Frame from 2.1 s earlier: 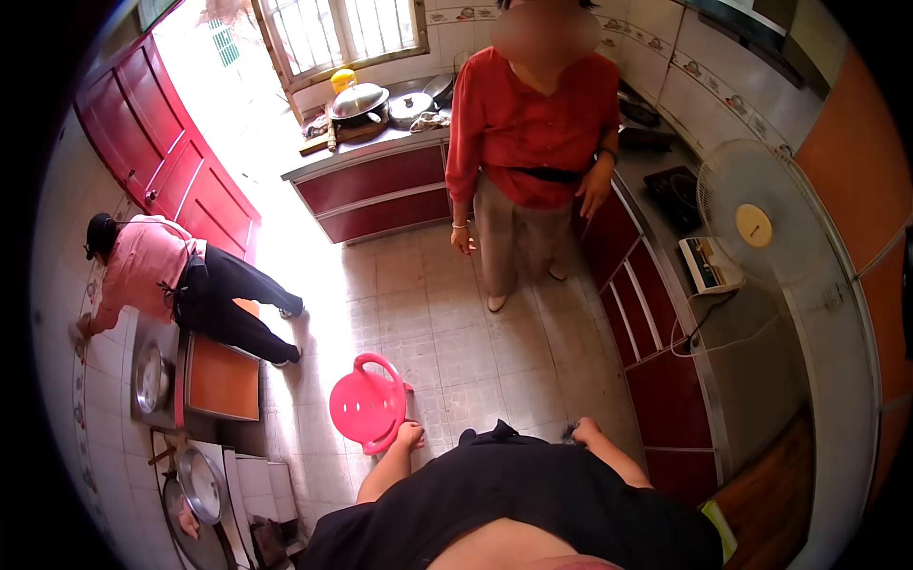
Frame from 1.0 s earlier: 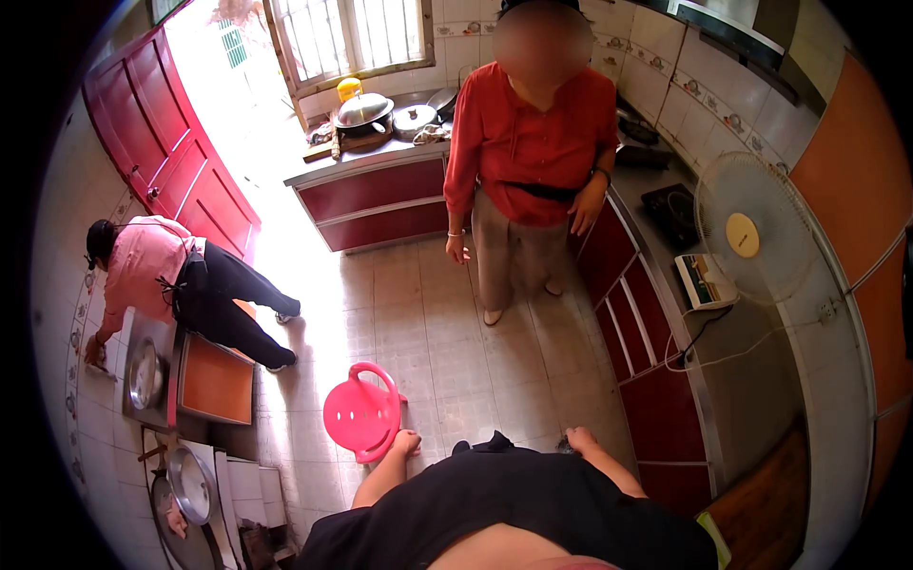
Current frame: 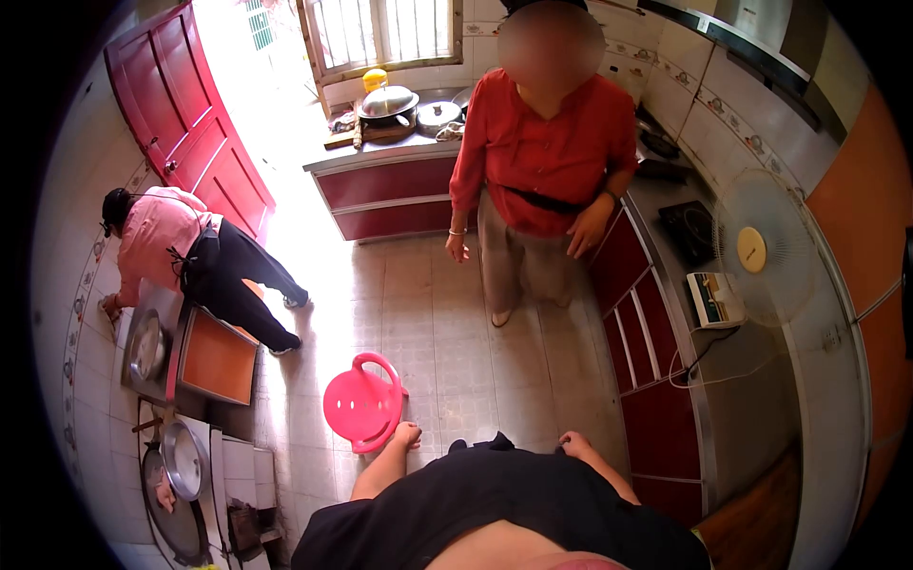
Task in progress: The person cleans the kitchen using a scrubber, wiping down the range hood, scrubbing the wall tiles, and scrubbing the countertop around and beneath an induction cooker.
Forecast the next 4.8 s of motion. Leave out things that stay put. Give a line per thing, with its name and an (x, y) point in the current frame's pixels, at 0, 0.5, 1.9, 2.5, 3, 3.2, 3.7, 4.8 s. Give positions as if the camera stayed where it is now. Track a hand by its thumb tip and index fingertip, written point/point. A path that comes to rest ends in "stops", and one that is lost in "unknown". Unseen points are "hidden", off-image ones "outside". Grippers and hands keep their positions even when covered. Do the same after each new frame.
steel wool scrubber: (561, 449) (564, 449) (560, 447) (559, 441) (563, 446) (593, 430) (680, 429) (590, 452)
left hand: (419, 434)/(419, 426) (421, 436)/(421, 428) (420, 435)/(417, 428) (416, 436)/(412, 427) (417, 436)/(415, 432) (420, 434)/(421, 430) (439, 415)/(441, 408) (428, 429)/(426, 419)
right hand: (561, 447)/(560, 441) (570, 449)/(566, 441) (558, 451)/(567, 442) (558, 445)/(563, 437) (562, 440)/(568, 432) (593, 425)/(602, 418) (685, 423)/(695, 422) (590, 453)/(596, 442)

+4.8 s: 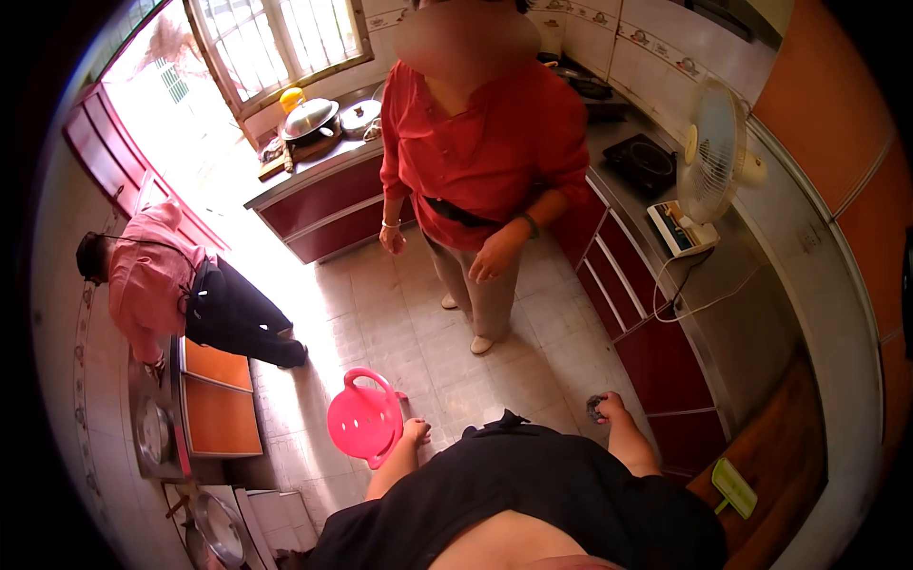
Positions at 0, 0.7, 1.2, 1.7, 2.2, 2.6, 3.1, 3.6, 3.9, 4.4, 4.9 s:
steel wool scrubber: (595, 409) (594, 419) (596, 418) (597, 418) (589, 423) (587, 423) (590, 422) (574, 409) (629, 360) (631, 271) (554, 158)
left hand: (431, 428)/(425, 419) (431, 428)/(425, 419) (432, 429)/(426, 421) (431, 429)/(426, 421) (431, 431)/(426, 423) (430, 429)/(427, 423) (428, 429)/(426, 421) (415, 418)/(417, 418) (420, 386)/(422, 388) (474, 301)/(469, 297) (465, 229)/(462, 227)
right hand: (596, 410)/(599, 397) (593, 411)/(595, 407) (591, 419)/(596, 407) (585, 415)/(597, 406) (587, 419)/(592, 410) (586, 422)/(590, 410) (584, 415)/(594, 412) (575, 398)/(583, 403) (634, 353)/(638, 361) (636, 261)/(634, 267) (557, 156)/(555, 158)

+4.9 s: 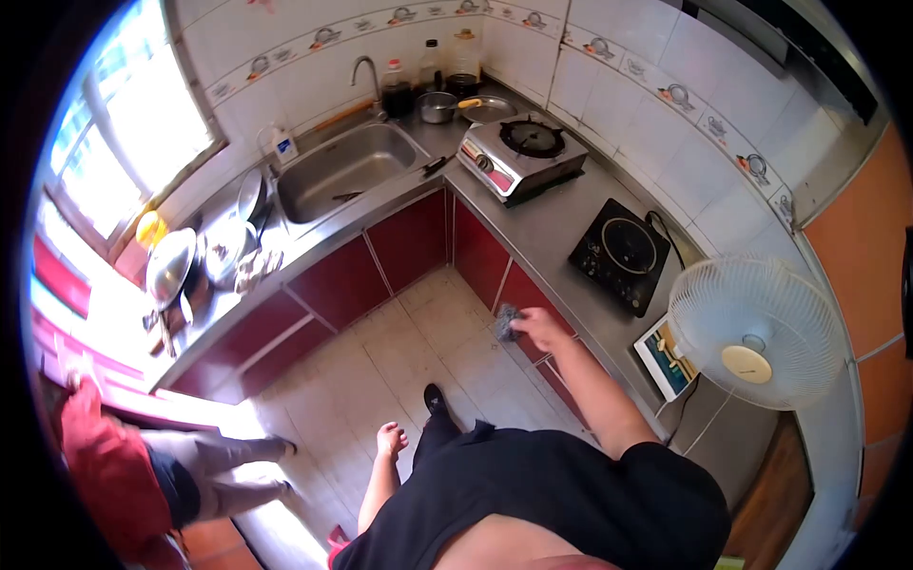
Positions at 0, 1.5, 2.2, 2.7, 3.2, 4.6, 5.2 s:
steel wool scrubber: (506, 323) (776, 10) (813, 69) outside outside (686, 161) (680, 69)
left hand: (402, 429)/(397, 421) (524, 158)/(533, 152) (498, 166)/(506, 162) (494, 153)/(502, 146) (476, 148)/(481, 142) (527, 196)/(534, 192) (568, 219)/(571, 218)
right hand: (511, 324)/(507, 320) (768, 16)/(784, 8) (796, 60)/(821, 66) outside outside (687, 150)/(689, 154) (689, 79)/(686, 67)

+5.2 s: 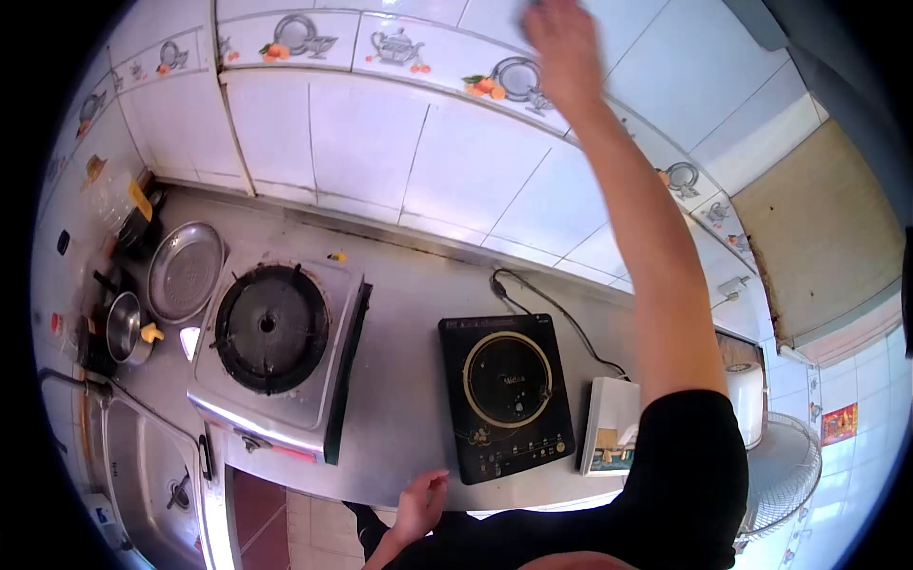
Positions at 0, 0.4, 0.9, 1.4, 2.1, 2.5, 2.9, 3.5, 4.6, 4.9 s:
steel wool scrubber: (531, 21) (570, 6) outside outside (728, 65) (708, 155) (710, 158) (647, 86) (711, 208) (637, 149)
left hand: (443, 486)/(442, 475) (442, 479)/(442, 468) (412, 484)/(410, 471) (421, 492)/(420, 480) (402, 487)/(398, 476) (397, 483)/(392, 472) (391, 485)/(386, 474) (400, 491)/(396, 481) (381, 502)/(377, 492) (389, 494)/(383, 482)
right hand: (559, 45)/(548, 14) (584, 11)/outside outside outside (725, 76)/(736, 56) (710, 151)/(739, 150) (708, 151)/(738, 152) (675, 121)/(697, 105) (700, 194)/(704, 199) (618, 161)/(639, 146)

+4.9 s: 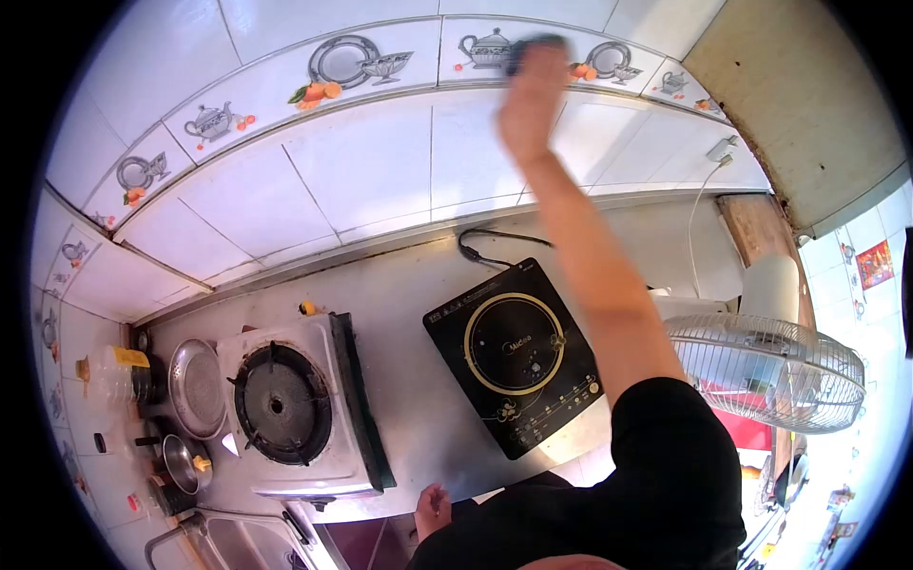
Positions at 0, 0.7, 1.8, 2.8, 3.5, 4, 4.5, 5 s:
steel wool scrubber: (534, 54) (676, 112) (690, 122) hidden (351, 115) (474, 98) (368, 114) (269, 146)
left hand: (445, 497)/(437, 487) (441, 513)/(436, 509) (441, 494)/(433, 485) (423, 529)/(416, 518) (446, 518)/(439, 509) (441, 513)/(435, 504) (425, 519)/(417, 511) (418, 525)/(413, 515)
right hand: (516, 78)/(535, 49) (685, 100)/(685, 106) (689, 109)/(694, 120) (357, 97)/(378, 105) (359, 118)/(350, 110) (465, 98)/(454, 88) (131, 237)/(134, 224) (270, 145)/(257, 140)

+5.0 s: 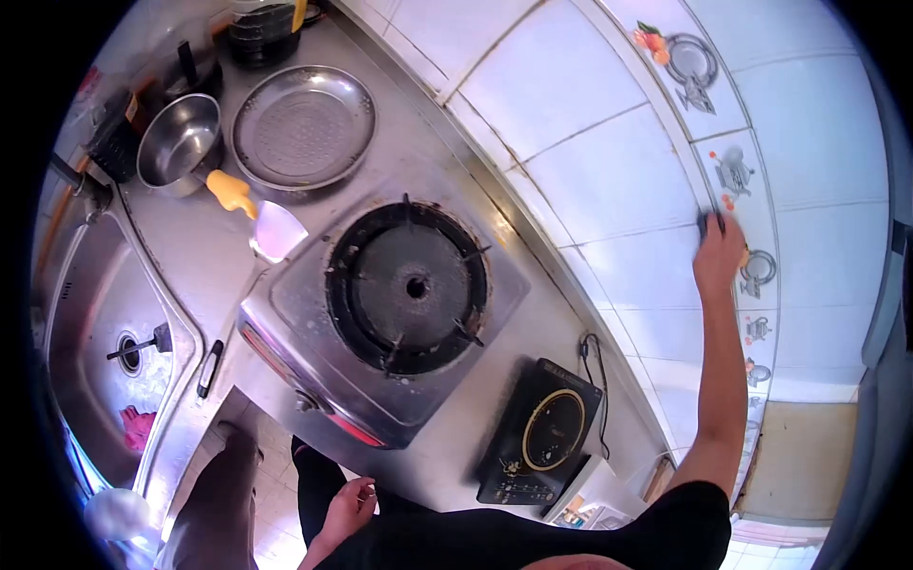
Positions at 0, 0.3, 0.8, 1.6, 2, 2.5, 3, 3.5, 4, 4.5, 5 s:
steel wool scrubber: (709, 224) outside (668, 112) outside hidden outside hidden outside hidden hidden hidden
left hand: (370, 499)/(368, 483) (338, 491)/(332, 476) (351, 488)/(346, 473) (354, 479)/(352, 463) (343, 472)/(340, 455) (333, 466)/(330, 448) (328, 463)/(326, 443) (343, 452)/(342, 435) (322, 454)/(321, 441) stops
right hand: (711, 226)/(712, 211) (577, 3)/(581, 1) (667, 119)/(664, 113) outside outside outside unknown

